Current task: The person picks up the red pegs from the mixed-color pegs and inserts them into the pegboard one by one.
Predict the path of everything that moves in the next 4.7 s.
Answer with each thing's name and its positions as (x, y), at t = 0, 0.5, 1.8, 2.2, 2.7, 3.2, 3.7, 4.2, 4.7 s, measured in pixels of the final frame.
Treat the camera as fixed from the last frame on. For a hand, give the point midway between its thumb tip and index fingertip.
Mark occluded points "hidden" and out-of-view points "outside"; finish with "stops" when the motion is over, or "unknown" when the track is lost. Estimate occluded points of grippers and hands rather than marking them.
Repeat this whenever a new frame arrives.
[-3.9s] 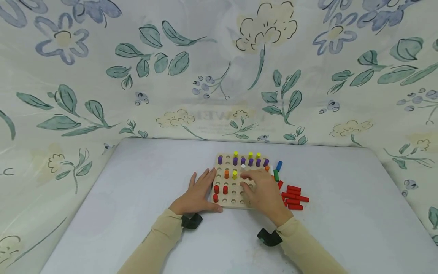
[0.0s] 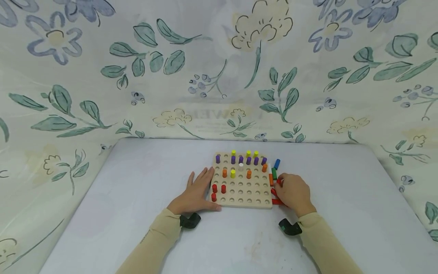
red wooden peg: (280, 181) (280, 180) (276, 175) (272, 175) (265, 178) (256, 182) (249, 185) (240, 188) (231, 190)
right hand: (266, 182) (267, 182) (262, 175) (259, 175) (251, 179) (242, 183) (235, 186) (225, 190) (217, 190)

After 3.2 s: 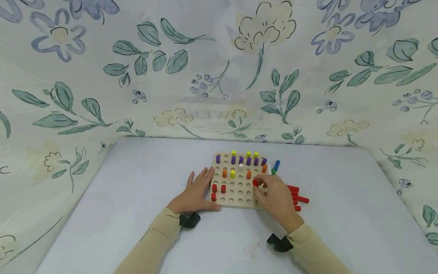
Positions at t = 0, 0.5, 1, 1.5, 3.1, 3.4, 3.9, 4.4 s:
red wooden peg: (256, 183) (249, 185) (240, 188) (231, 190) (224, 195) stops
right hand: (242, 183) (235, 187) (226, 190) (218, 190) (211, 195) stops

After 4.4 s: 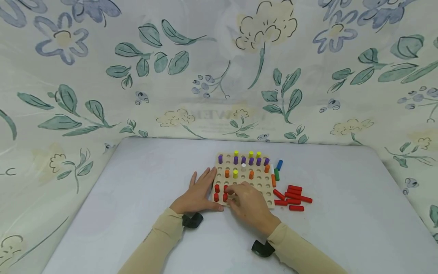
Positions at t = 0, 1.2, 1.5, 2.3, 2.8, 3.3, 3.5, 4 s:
right hand: (215, 196) (230, 192) (237, 192) (249, 191) (254, 187) (260, 188) stops

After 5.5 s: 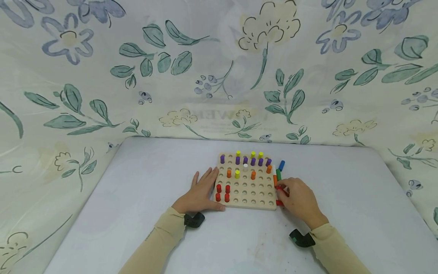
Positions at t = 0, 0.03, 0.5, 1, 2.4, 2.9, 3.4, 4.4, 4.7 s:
red wooden peg: (282, 187) (282, 187) (278, 184) (273, 186) (260, 186) (253, 185) (247, 186) (238, 186) (237, 187)
right hand: (265, 188) (265, 188) (263, 186) (258, 187) (246, 187) (240, 186) (234, 187) (225, 187) (224, 187)

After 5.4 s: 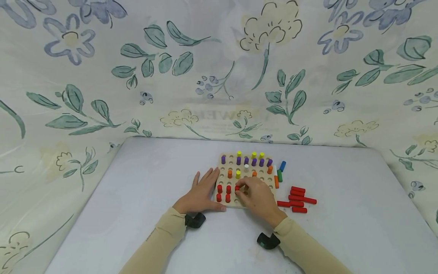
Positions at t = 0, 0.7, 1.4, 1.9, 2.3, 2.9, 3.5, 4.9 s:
right hand: (225, 189) (225, 188) (235, 183) (249, 175) (260, 171) (272, 172) (277, 178) (283, 186)

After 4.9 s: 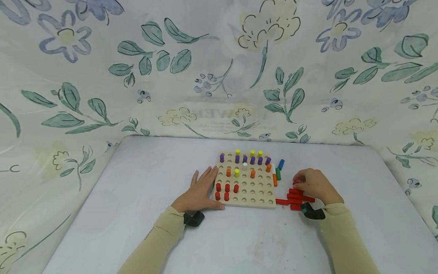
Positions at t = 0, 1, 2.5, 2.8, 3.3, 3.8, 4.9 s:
red wooden peg: (297, 183) (292, 174) (278, 175) (274, 176) (264, 179) (258, 182) (241, 192)
right hand: (281, 184) (276, 176) (264, 177) (261, 178) (251, 182) (245, 184) (229, 193)

